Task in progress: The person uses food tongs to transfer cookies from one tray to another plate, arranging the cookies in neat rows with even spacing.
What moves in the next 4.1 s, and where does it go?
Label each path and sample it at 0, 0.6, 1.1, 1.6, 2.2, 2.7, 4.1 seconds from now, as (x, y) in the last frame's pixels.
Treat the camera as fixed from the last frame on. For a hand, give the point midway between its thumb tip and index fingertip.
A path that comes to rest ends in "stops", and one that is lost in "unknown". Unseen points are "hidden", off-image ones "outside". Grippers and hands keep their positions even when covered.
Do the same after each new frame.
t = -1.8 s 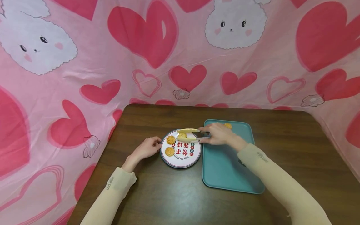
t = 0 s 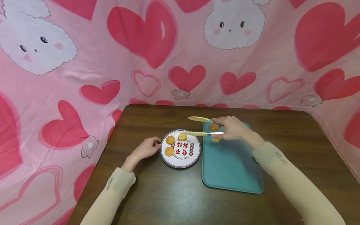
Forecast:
metal tongs with yellow tips: (207, 127) (233, 126) (243, 135) (243, 139) (244, 139) (244, 139) (240, 132)
flat golden cookie: hidden (227, 136) (227, 136) (227, 136) (227, 136) (227, 136) (223, 130)
right hand: (212, 129) (240, 129) (251, 138) (250, 141) (250, 142) (250, 142) (247, 135)

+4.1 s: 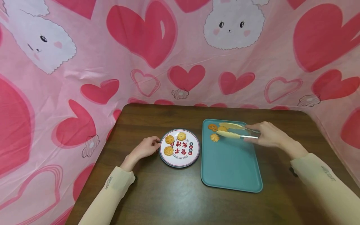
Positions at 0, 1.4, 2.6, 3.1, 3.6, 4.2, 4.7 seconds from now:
metal tongs with yellow tips: (239, 131) (203, 139) (193, 146) (193, 146) (193, 146) (206, 133) (218, 128)
flat golden cookie: (222, 129) (187, 140) (180, 147) stops
right hand: (246, 135) (208, 142) (199, 146) (199, 147) (199, 146) (212, 135) (225, 131)

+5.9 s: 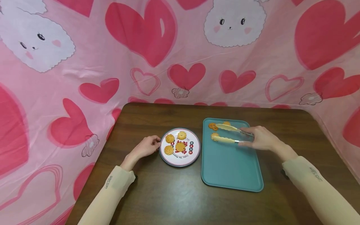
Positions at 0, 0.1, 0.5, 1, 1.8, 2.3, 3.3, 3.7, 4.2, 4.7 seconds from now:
metal tongs with yellow tips: (233, 135) (233, 136) (232, 138) (233, 138) (232, 139) (232, 139) (223, 137) (213, 143) (202, 150) (196, 155)
flower-shaped cookie: (215, 136) (215, 136) (215, 136) (215, 136) (215, 136) (215, 136) (204, 137) (194, 145) (184, 152) (178, 158)
right hand: (240, 138) (240, 138) (240, 141) (239, 141) (239, 141) (239, 141) (230, 141) (219, 147) (208, 152) (201, 157)

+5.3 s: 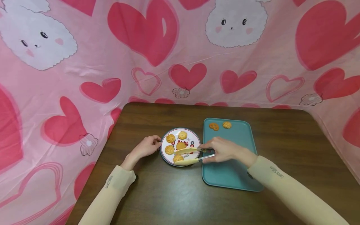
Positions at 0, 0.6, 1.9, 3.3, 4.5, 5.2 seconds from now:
metal tongs with yellow tips: (195, 156) (195, 156) (205, 144) (229, 128) stops
right hand: (200, 156) (200, 156) (211, 146) (236, 132) stops

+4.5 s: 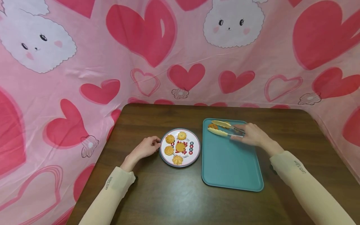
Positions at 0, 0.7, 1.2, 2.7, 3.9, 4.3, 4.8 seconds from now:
metal tongs with yellow tips: (227, 129) (227, 129) (227, 128) (207, 140) stops
brown pretzel-shaped cookie: (213, 126) (214, 126) (214, 124) (193, 139) (192, 141) stops
right hand: (233, 133) (233, 133) (234, 132) (213, 143) stops

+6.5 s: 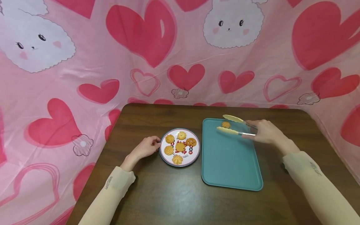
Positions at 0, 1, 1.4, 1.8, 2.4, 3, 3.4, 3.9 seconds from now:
metal tongs with yellow tips: (238, 127) (241, 129) (242, 129) (241, 128) (241, 128) (241, 126) (234, 126) (221, 135)
golden ridged round cookie: (226, 125) (226, 125) (226, 125) (227, 123) (227, 123) (225, 121) (217, 121) (203, 132)
right hand: (245, 129) (249, 133) (250, 133) (249, 133) (249, 133) (248, 130) (242, 130) (229, 139)

